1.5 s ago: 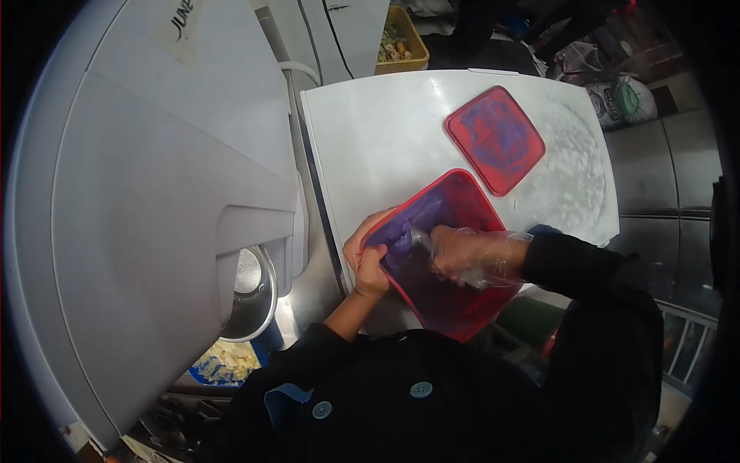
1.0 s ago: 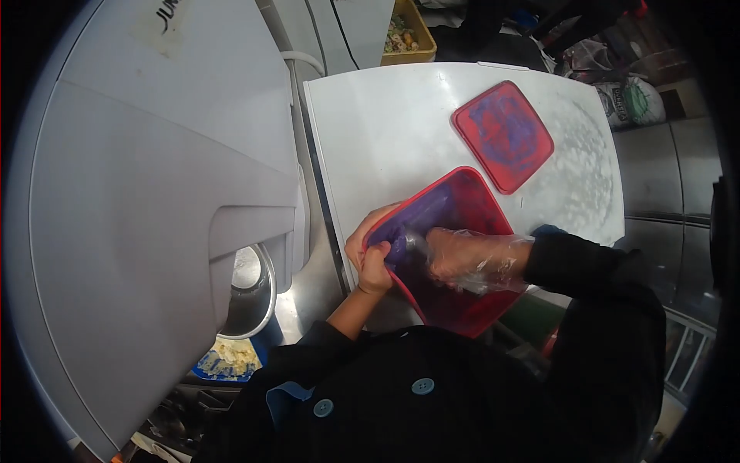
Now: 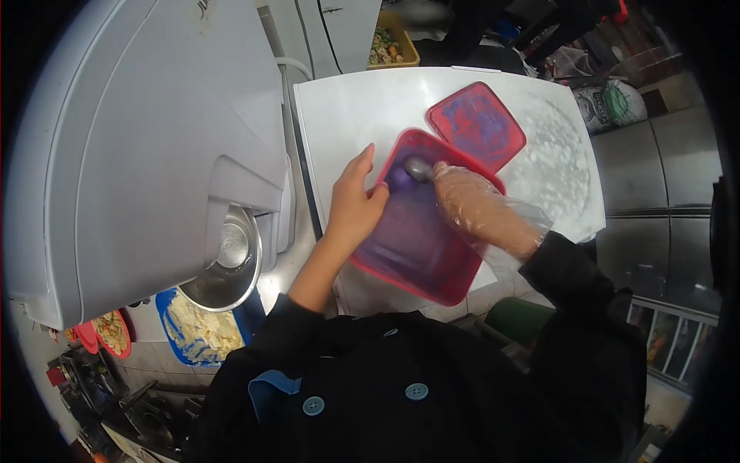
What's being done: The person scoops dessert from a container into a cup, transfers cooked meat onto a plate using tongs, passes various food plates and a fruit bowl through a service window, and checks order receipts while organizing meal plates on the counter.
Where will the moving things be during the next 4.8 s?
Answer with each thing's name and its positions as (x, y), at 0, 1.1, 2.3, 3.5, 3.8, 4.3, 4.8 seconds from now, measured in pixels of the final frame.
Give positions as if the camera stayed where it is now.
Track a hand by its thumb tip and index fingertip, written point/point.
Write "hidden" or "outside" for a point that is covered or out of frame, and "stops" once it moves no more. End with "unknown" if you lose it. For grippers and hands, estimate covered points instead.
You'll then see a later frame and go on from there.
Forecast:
metal ice cream scoop: (425, 171) (411, 188) (399, 227) (400, 227) (399, 230) (394, 235) (414, 270)
left hand: (386, 184)/(378, 141) (364, 242)/(375, 201) (362, 245)/(369, 204) (365, 242)/(373, 203) (364, 241)/(372, 203) stops
right hand: (448, 187)/(444, 178) (437, 213)/(439, 212) (406, 244)/(398, 233) (424, 240)/(402, 209) (428, 242)/(410, 213) (419, 242)/(400, 224) (398, 256)/(399, 268)

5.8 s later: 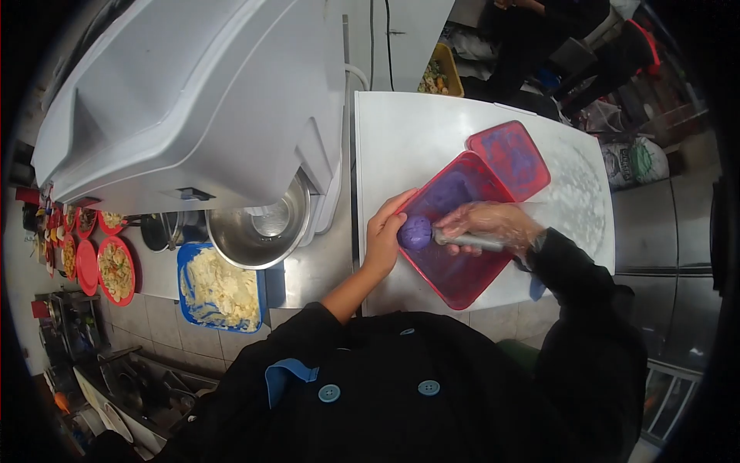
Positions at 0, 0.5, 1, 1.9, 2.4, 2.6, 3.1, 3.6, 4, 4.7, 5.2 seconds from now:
red ice cream tub: (458, 229) (443, 225) (443, 225) (443, 225) (443, 225) (443, 225) (443, 225) (443, 225) (443, 225) (474, 229) (438, 237)
red ice cream tub lid: (510, 159) (510, 159) (510, 159) (510, 159) (510, 159) (510, 159) (510, 159) (510, 159) (512, 157) (481, 218) (471, 218)
metal ice cream scoop: (453, 238) (416, 283) (102, 230) (112, 123) (91, 266) (166, 314) (135, 214) (144, 222) stops
ball of purple ice cream: (414, 233) (342, 260) (67, 217) (104, 132) stops
left hand: (402, 211)/(416, 189) (343, 321)/(347, 317) (147, 334)/(165, 334) (201, 344)/(204, 341) (248, 354)/(252, 354) (212, 337)/(226, 334) (188, 312)/(193, 313) (188, 303)/(192, 300) (182, 303)/(182, 294) (420, 193)/(417, 178) (363, 300)/(356, 260)
right hand: (448, 230)/(441, 235) (368, 302)/(361, 302) (63, 248)/(66, 255) (93, 143)/(99, 136) (72, 293)/(63, 274) (140, 341)/(127, 317) (119, 257)/(113, 252) (391, 247)/(387, 237) (522, 191)/(525, 192) (519, 267)/(511, 261) (439, 303)/(430, 283)

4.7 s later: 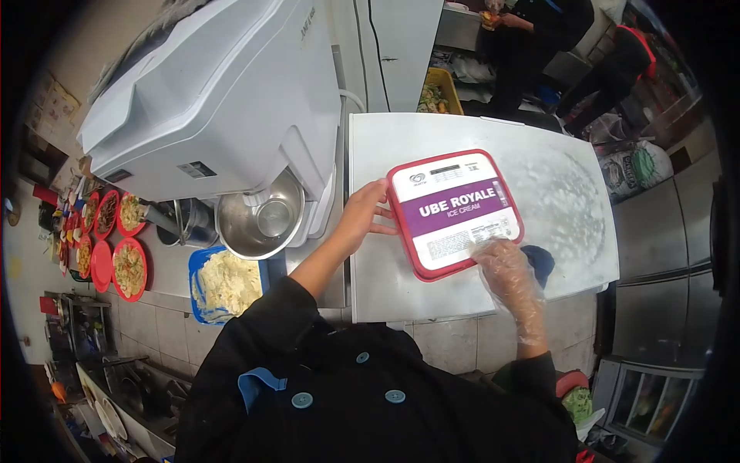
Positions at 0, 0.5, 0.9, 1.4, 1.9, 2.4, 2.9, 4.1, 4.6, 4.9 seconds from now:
red ice cream tub: (451, 226) (419, 237) stops
ball of purple ice cream: (129, 141) (129, 141) (129, 141) (129, 141) (129, 141) (129, 141) (129, 141) (39, 250) (31, 230) (32, 210)
small white dessert cup: (132, 144) (132, 144) (132, 144) (132, 144) (132, 144) (132, 144) (132, 144) (42, 250) (35, 228) (37, 208)
small red dessert plate: (136, 152) (136, 152) (136, 152) (136, 152) (136, 152) (136, 152) (136, 152) (47, 254) (39, 232) (40, 213)
golden fried pastry: (130, 159) (130, 159) (130, 159) (130, 159) (130, 159) (130, 159) (130, 159) (45, 258) (38, 235) (39, 216)
left hand: (392, 189)/(393, 179) (331, 272)/(331, 244) (210, 373)/(218, 367) (231, 390)/(234, 391) (176, 338)/(179, 339) (98, 267)/(106, 255) (110, 181)/(112, 176) (45, 257)/(46, 257) (36, 239)/(36, 235) (35, 218)/(36, 214)
right hand: (494, 256)/(483, 249) (403, 280)/(393, 260) (247, 291)/(255, 295) (235, 289)/(244, 293) (169, 272)/(188, 264) (90, 247)/(93, 245) (129, 152)/(134, 155) (48, 236)/(52, 233) (51, 201)/(50, 196) (59, 159)/(58, 154)

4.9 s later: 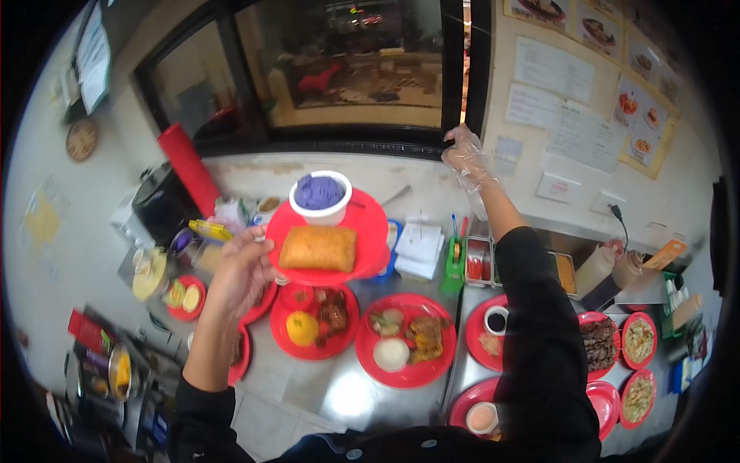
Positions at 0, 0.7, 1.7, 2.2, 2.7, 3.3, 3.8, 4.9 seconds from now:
ball of purple ice cream: (319, 192) (385, 88) hidden hidden hidden hidden hidden hidden
small white dessert cup: (320, 205) (386, 95) (357, 109) hidden hidden hidden hidden hidden
small red dessert plate: (326, 237) (393, 110) (365, 121) hidden hidden hidden hidden hidden
golden fried pastry: (318, 249) (394, 108) (369, 120) hidden hidden hidden hidden hidden
black-framed sliding window pane: (353, 67) (293, 78) (287, 87) (328, 67) hidden hidden hidden hidden
left hand: (267, 235)/(274, 220) (368, 107)/(374, 107) (335, 93)/(321, 103) (390, 94)/(371, 102) unknown
right hand: (453, 149)/(451, 133) (446, 198)/(442, 190) outside outside unknown

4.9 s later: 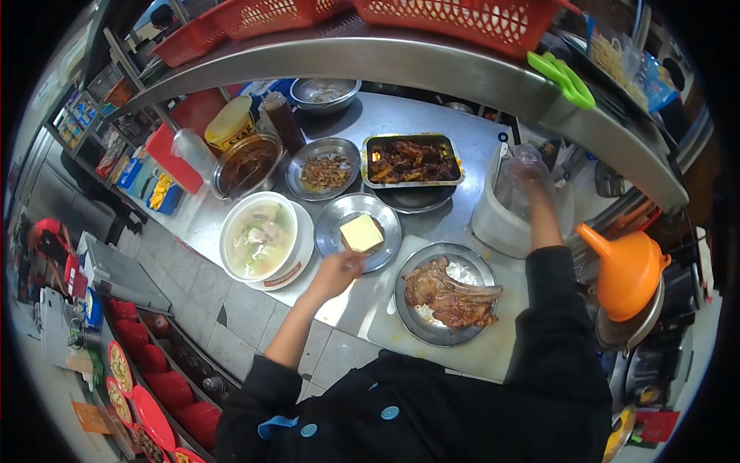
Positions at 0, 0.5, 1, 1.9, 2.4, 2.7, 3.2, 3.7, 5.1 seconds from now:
metal tongs: (509, 162) (514, 228) (521, 217) (550, 211) (373, 177) (157, 319) (122, 418) (120, 410) (112, 414)
rectangular metal tray of chicken wings: (412, 161) (412, 161) (412, 162) (401, 160) (275, 227) (161, 374) (149, 441) (157, 445) (151, 438)
glazed chicken wing: hidden hidden hidden hidden (250, 212) (137, 370) (126, 438) (125, 424) hidden
left hand: (361, 261)/(363, 255) (353, 179)/(354, 174) (360, 175)/(360, 174) (377, 174)/(368, 176) (251, 273)/(244, 260) (182, 406)/(171, 393) (175, 462)/(169, 460) outside (167, 451)/(165, 455)
right hand: (515, 160)/(515, 155) (520, 259)/(527, 244) (528, 241)/(562, 225) (529, 243)/(561, 229) (410, 209)/(409, 167) (164, 293)/(145, 288) (116, 402)/(114, 403) (115, 398)/(120, 397) (107, 399)/(108, 401)

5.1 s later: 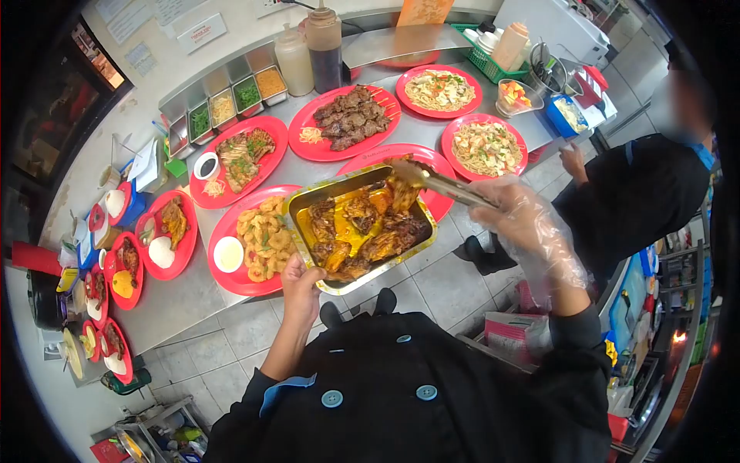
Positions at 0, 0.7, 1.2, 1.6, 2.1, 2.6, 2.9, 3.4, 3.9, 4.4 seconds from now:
metal tongs: (445, 186) (450, 213) (440, 218) (443, 199) (447, 196) (442, 190) (464, 198) (440, 196) (454, 186) (436, 182)
rectangular metal tray of chicken wings: (360, 227) (346, 230) (363, 216) (338, 216) (316, 220) (332, 214) (316, 219) (330, 217) (330, 213) (336, 217)
glazed chicken wing: (404, 191) (431, 177) (431, 177) (431, 177) (431, 177) (431, 177) (431, 177) hidden hidden hidden
glazed chicken wing: hidden (390, 227) (412, 230) (410, 204) (433, 206) stops
glazed chicken wing: (382, 245) (366, 250) (372, 234) (370, 196) (354, 218) (388, 190) (422, 186) (422, 190) hidden hidden
glazed chicken wing: hidden hidden hidden hidden (374, 209) (391, 212) (369, 207) (385, 208) (411, 172) (424, 177)
left hand: (322, 267)/(317, 251) (302, 273)/(295, 247) (311, 253)/(308, 229) (295, 257)/(288, 237) (275, 266)/(266, 241) (288, 257)/(281, 238) (276, 265)/(268, 243) (287, 264)/(279, 242) (298, 262)/(290, 246) (291, 264)/(284, 243)
right hand: (480, 215)/(475, 189) (494, 227)/(480, 183) (483, 221)/(466, 193) (495, 215)/(480, 177) (482, 211)/(471, 178) (486, 204)/(474, 172) (491, 213)/(489, 189) (483, 215)/(487, 192) (484, 208)/(486, 188) (481, 201)/(478, 169)

